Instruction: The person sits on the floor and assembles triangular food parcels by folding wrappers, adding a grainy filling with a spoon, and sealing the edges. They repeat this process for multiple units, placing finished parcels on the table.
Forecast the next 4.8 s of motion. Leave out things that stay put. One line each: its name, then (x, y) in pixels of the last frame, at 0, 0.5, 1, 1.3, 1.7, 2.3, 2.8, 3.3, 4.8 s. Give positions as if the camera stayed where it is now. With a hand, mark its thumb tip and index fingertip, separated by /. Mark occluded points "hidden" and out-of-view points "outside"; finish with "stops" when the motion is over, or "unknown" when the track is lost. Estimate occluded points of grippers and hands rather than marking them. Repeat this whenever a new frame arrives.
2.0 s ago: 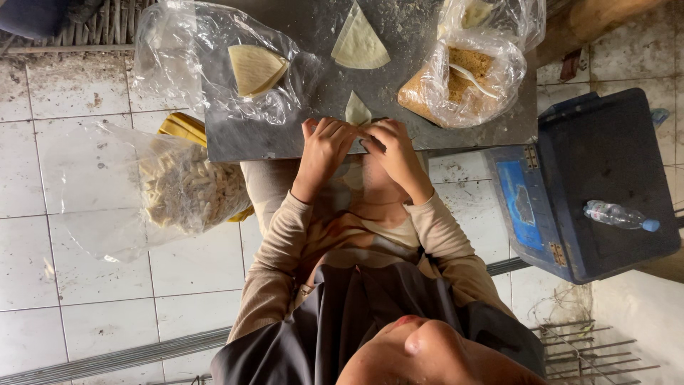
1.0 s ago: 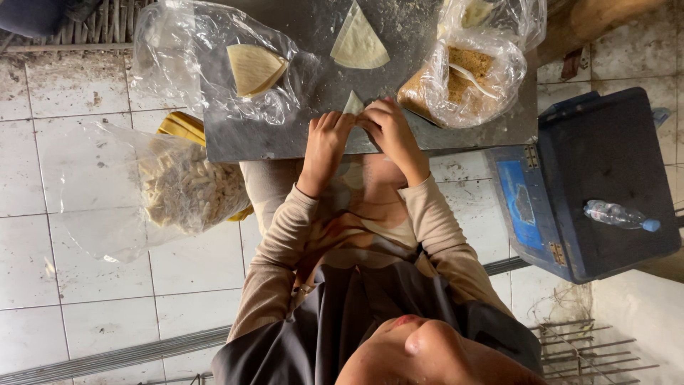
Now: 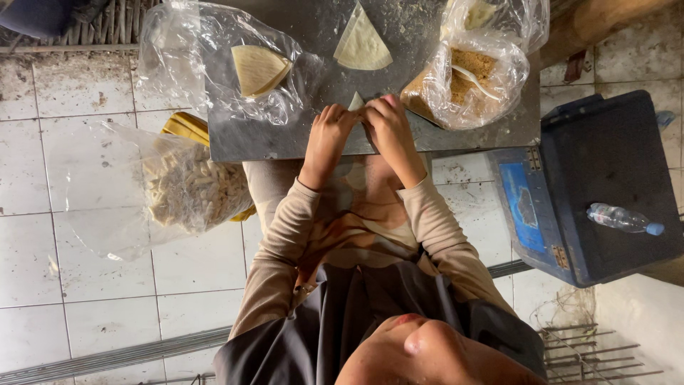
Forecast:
triangular pastry wrapper: (357, 106) (359, 107) (360, 104) (356, 104) (355, 101) (354, 96) (355, 95) (266, 123) hidden
left hand: (350, 125)/(354, 115) (351, 124)/(355, 118) (351, 120)/(356, 108) (352, 117)/(354, 105) (352, 116)/(354, 96) (351, 113)/(354, 93) (346, 105)/(342, 92) (264, 138)/(252, 124) (109, 199)/(97, 199)
right hand: (363, 118)/(360, 109) (363, 120)/(362, 114) (363, 117)/(362, 106) (364, 114)/(362, 102) (364, 110)/(361, 98) (364, 100)/(362, 90) (481, 93)/(495, 76) (464, 92)/(481, 65) (492, 84)/(496, 82)

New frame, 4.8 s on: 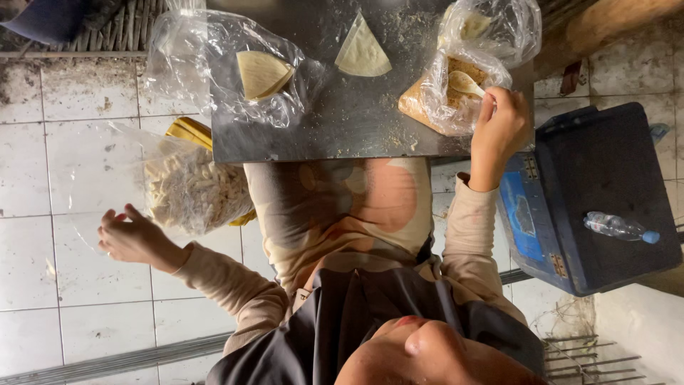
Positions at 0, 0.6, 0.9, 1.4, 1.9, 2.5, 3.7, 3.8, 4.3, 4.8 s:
triangular pastry wrapper: (362, 50) (364, 51) (359, 51) (362, 128) (361, 126) (364, 128) (360, 123) (361, 122) (358, 119) (358, 115)
white plastic spoon: (473, 89) (465, 96) (484, 93) (419, 126) (378, 137) (477, 95) stops
left hand: (111, 200)/(99, 200) (351, 76)/(353, 65) (349, 75)/(349, 72) (345, 158)/(353, 146) (349, 154)/(350, 145) (351, 148)/(358, 132) (352, 150)/(358, 134) (353, 151)/(355, 137) (352, 137)/(351, 133) (361, 139)/(358, 129)
right hand: (489, 94)/(492, 91) (486, 96)/(484, 96) (510, 102)/(507, 101) (442, 131)/(436, 129) (402, 143)/(400, 137) (502, 102)/(501, 95) (377, 143)/(377, 136) (372, 145)/(371, 134) (367, 134)/(365, 129) (366, 125)/(367, 121)

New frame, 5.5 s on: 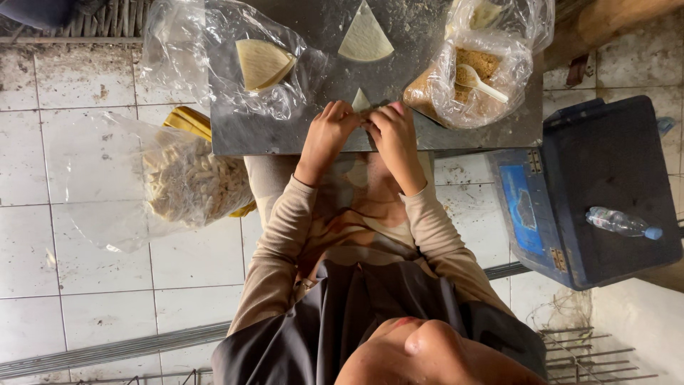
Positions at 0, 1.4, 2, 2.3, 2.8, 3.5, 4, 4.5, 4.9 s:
triangular pastry wrapper: (361, 106) (363, 100) (362, 94) (360, 92) (356, 88) (136, 157) hidden hidden hidden
left hand: (355, 123)/(359, 118) (359, 116)/(359, 100) (358, 114)/(357, 93) (358, 115)/(357, 92) (353, 106)/(356, 87) (137, 172)/(127, 170) (274, 114)/(268, 100) (359, 54)/(359, 51) (353, 62)/(351, 57)
right hand: (366, 122)/(365, 116) (370, 108)/(369, 96) (371, 103)/(365, 89) (371, 99)/(366, 88) (374, 91)/(370, 71) (508, 96)/(512, 85) (509, 88)/(503, 80) (497, 98)/(491, 93) (515, 100)/(508, 95)

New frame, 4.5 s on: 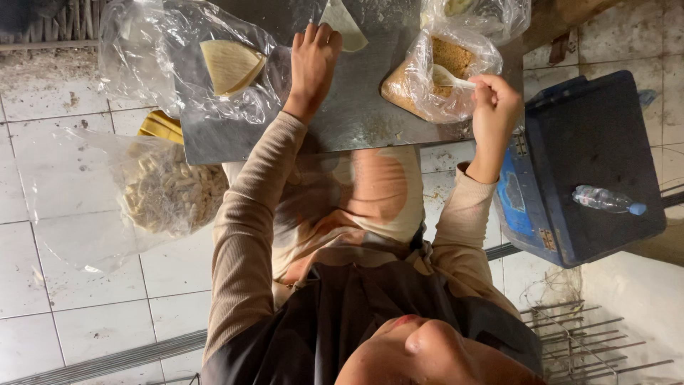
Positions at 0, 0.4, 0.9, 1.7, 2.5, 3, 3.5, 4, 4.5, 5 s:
triangular pastry wrapper: (343, 26) (331, 27) (340, 13) (356, 125) (358, 119) stops
white plastic spoon: (454, 81) (466, 72) (448, 76) (408, 111) (463, 76) (444, 72) (449, 81) (373, 122) (471, 74) (458, 69)
left hand: (336, 44)/(336, 41) (330, 53)/(327, 49) (321, 17)/(320, 11) (340, 152)/(348, 143) (341, 147)/(347, 135) (345, 142)/(344, 125) (340, 142)/(346, 128) (340, 139)/(346, 129) (341, 140)/(352, 121) (341, 140)/(351, 123)
right hand: (479, 83)/(473, 78) (497, 84)/(490, 80) (469, 78)/(464, 73) (441, 116)/(435, 110) (479, 105)/(476, 96) (463, 75)/(459, 70) (478, 94)/(472, 89) (398, 134)/(391, 129) (492, 84)/(492, 75) (378, 142)/(381, 132)

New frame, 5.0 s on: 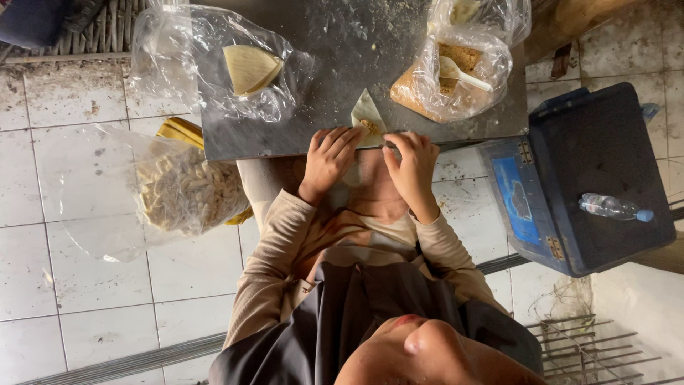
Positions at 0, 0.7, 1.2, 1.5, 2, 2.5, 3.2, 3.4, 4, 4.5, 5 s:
triangular pastry wrapper: (368, 121) (364, 116) (365, 107) (365, 107) (364, 107) (364, 105) (365, 104) (366, 103) (364, 102) stops
left hand: (350, 145)/(359, 129) (354, 144)/(357, 136) (357, 115)/(355, 112) (360, 115)/(360, 109) (359, 125)/(363, 116) (357, 125)/(363, 113) (356, 120)/(361, 114) (357, 118)/(361, 110) (353, 118)/(359, 104) (354, 113)/(359, 98) (355, 114)/(359, 92)
right hand: (385, 148)/(389, 138) (368, 150)/(369, 131) (371, 119)/(370, 114) (371, 115)/(371, 111) (369, 119)/(372, 117) (368, 117)/(370, 115) (368, 119)/(371, 111) (374, 117)/(370, 107) (368, 113)/(370, 105) (372, 109)/(369, 100) (371, 104)/(368, 92)

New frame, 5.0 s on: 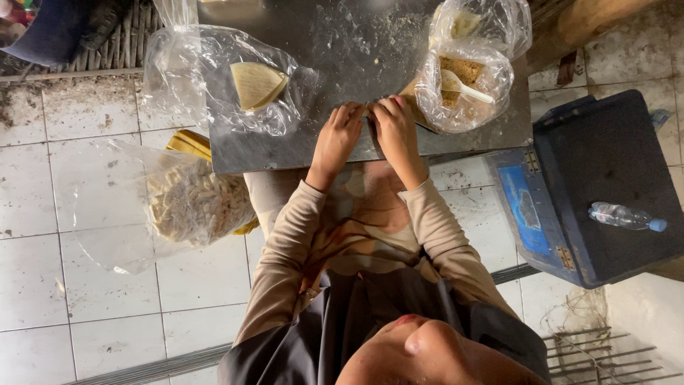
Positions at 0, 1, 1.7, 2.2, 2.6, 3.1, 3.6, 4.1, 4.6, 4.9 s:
triangular pastry wrapper: (369, 108) (362, 104) (363, 104) (132, 214) hidden hidden hidden hidden hidden hidden
stack of triangular wrappers: (258, 86) (258, 86) (258, 86) (258, 86) (258, 86) (271, 74) (274, 92) (299, 149) stops
left hand: (359, 125)/(363, 104) (359, 123)/(362, 102) (352, 114)/(350, 99) (151, 224)/(130, 223) (240, 131)/(229, 121) (267, 76)/(256, 67) (272, 101)/(260, 79) (288, 137)/(281, 117) (303, 165)/(298, 159) (303, 155)/(301, 150)
right hand: (376, 114)/(372, 103) (373, 109)/(371, 99) (397, 128)/(397, 111) (398, 131)/(395, 115) (394, 130)/(390, 116) (398, 132)/(396, 118) (387, 132)/(383, 116) (331, 165)/(323, 148) (325, 149)/(324, 146) (328, 149)/(325, 145)

